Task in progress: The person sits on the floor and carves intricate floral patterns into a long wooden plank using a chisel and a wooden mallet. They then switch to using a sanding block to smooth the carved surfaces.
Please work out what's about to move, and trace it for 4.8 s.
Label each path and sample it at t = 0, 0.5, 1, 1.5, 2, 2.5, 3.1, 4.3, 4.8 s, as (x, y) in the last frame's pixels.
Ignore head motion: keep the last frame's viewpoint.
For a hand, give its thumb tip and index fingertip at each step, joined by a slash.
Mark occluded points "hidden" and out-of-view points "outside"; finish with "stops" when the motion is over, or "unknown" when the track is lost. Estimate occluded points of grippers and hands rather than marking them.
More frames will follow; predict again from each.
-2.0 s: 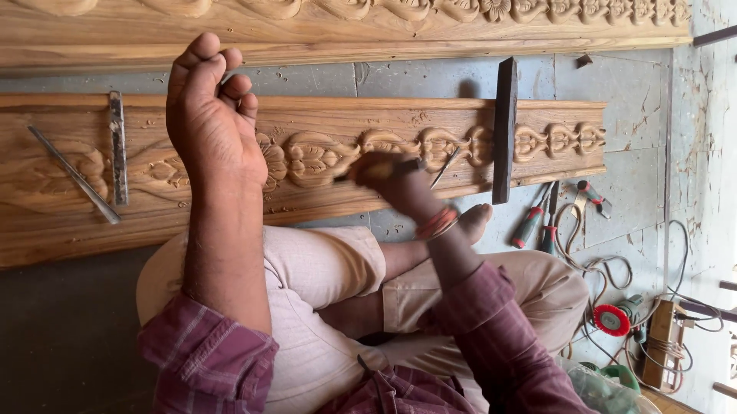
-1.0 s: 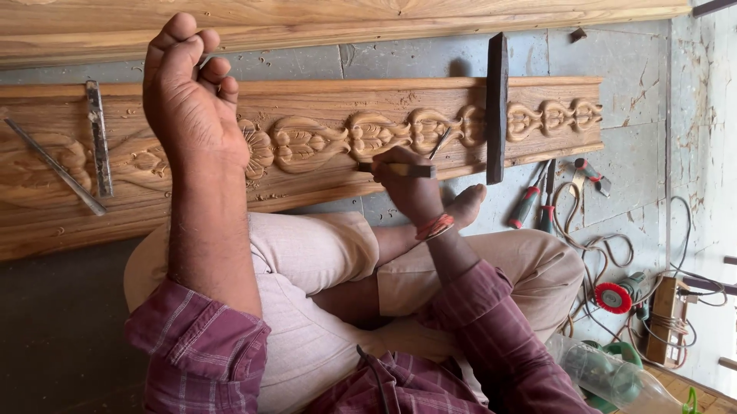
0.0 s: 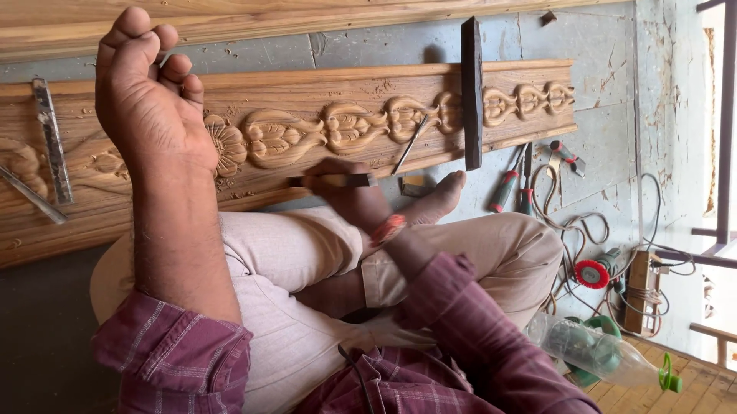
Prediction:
flat chisel with tan grip: (332, 181) (359, 170) (389, 159) (387, 159) (365, 149) (352, 167) (360, 170) (312, 186) (282, 177)
left hand: (150, 37)/(140, 14) (151, 40)/(142, 21) (153, 43)/(144, 22) (153, 38)/(144, 21) (147, 40)/(137, 24) (143, 34)/(133, 27) (149, 39)/(141, 27) (128, 34)/(128, 33) (122, 38)/(133, 46)
right hand: (312, 184)/(312, 177) (335, 171)/(335, 166) (367, 160)/(365, 157) (361, 158)/(361, 157) (341, 147)/(340, 146) (336, 165)/(334, 159) (333, 171)/(333, 164) (289, 175)/(285, 171) (261, 173)/(261, 173)

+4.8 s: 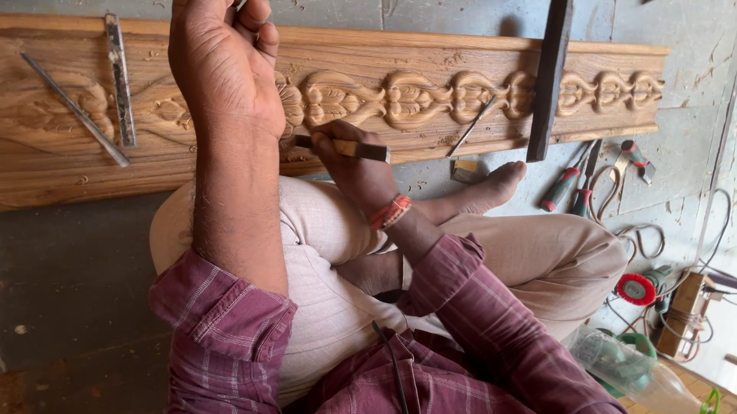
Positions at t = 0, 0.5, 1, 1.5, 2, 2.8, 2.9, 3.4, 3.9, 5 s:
flat chisel with tan grip: (343, 147) (351, 150) (394, 153) (439, 147) (400, 148) hidden hidden hidden hidden hidden
small yellow and grey sanding block: (468, 171) (468, 171) (468, 171) (468, 171) (468, 171) (492, 185) (491, 183) (483, 188) (406, 95) outside
left hand: outside outside outside/(222, 3) outside outside (484, 201)/(485, 196) (484, 196)/(486, 188) (477, 196)/(482, 191) (427, 84)/(418, 76) outside
right hand: (324, 140)/(323, 140) (323, 142)/(322, 139) (361, 144)/(360, 142) (404, 143)/(400, 137) (378, 146)/(378, 138) (587, 245)/(583, 259) (558, 244)/(556, 257) (541, 237)/(539, 249) (664, 221)/(652, 222) (584, 71)/(582, 64)

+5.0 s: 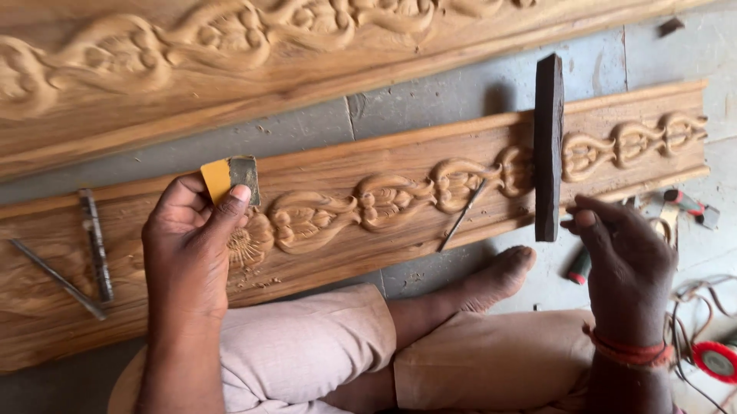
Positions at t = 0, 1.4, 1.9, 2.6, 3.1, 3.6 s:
small yellow and grey sanding block: (230, 181) hidden hidden hidden (340, 276) (390, 268)
left hand: (244, 191)/(233, 180) (341, 241)/(343, 238) (333, 246)/(333, 232) (353, 268)/(356, 265) (325, 287)/(340, 270) (264, 237)/(255, 220)
right hand: (580, 215)/(579, 200) (534, 284)/(532, 265) (527, 281)/(526, 266) (520, 286)/(517, 269) (368, 316)/(361, 291) (398, 283)/(376, 271)

